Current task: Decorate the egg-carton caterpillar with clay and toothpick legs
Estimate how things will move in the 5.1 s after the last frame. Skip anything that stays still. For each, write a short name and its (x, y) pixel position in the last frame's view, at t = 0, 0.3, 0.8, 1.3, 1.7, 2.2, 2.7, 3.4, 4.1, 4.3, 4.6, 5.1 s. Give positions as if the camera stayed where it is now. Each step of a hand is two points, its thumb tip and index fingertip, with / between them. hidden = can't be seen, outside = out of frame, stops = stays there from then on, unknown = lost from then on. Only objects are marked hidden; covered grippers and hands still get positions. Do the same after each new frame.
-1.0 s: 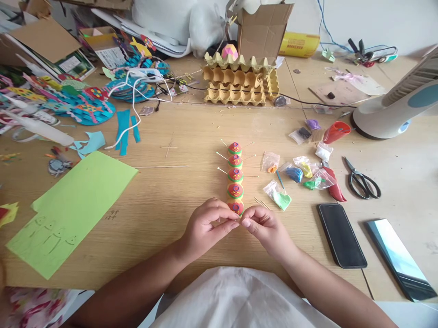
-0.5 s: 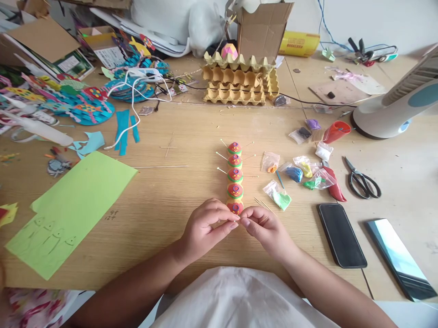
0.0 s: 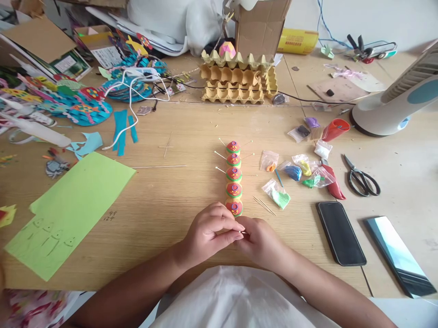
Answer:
toothpick with white clay tip: (242, 231) (243, 232) (242, 232) (235, 214) (237, 212) (237, 212) (238, 208) (238, 213) (237, 211) (238, 210) (231, 214) (213, 184)
left hand: (242, 232)/(243, 231) (242, 232)/(244, 231) (243, 231)/(244, 230) (226, 207)/(224, 209) (229, 212)/(227, 210) (226, 209)/(227, 214) (221, 205)/(228, 206) (229, 213)/(230, 212) (227, 208)/(229, 208) (231, 214)/(232, 201) (232, 214)/(232, 216) (213, 183)/(211, 184)
right hand: (234, 237)/(236, 239) (234, 238)/(236, 240) (237, 239)/(236, 239) (239, 222)/(242, 228) (246, 215)/(246, 223) (248, 211)/(249, 222) (247, 213)/(248, 224) (247, 213)/(251, 224) (247, 214)/(249, 224) (247, 213)/(248, 223) (239, 220)/(241, 229) (253, 200)/(255, 204)

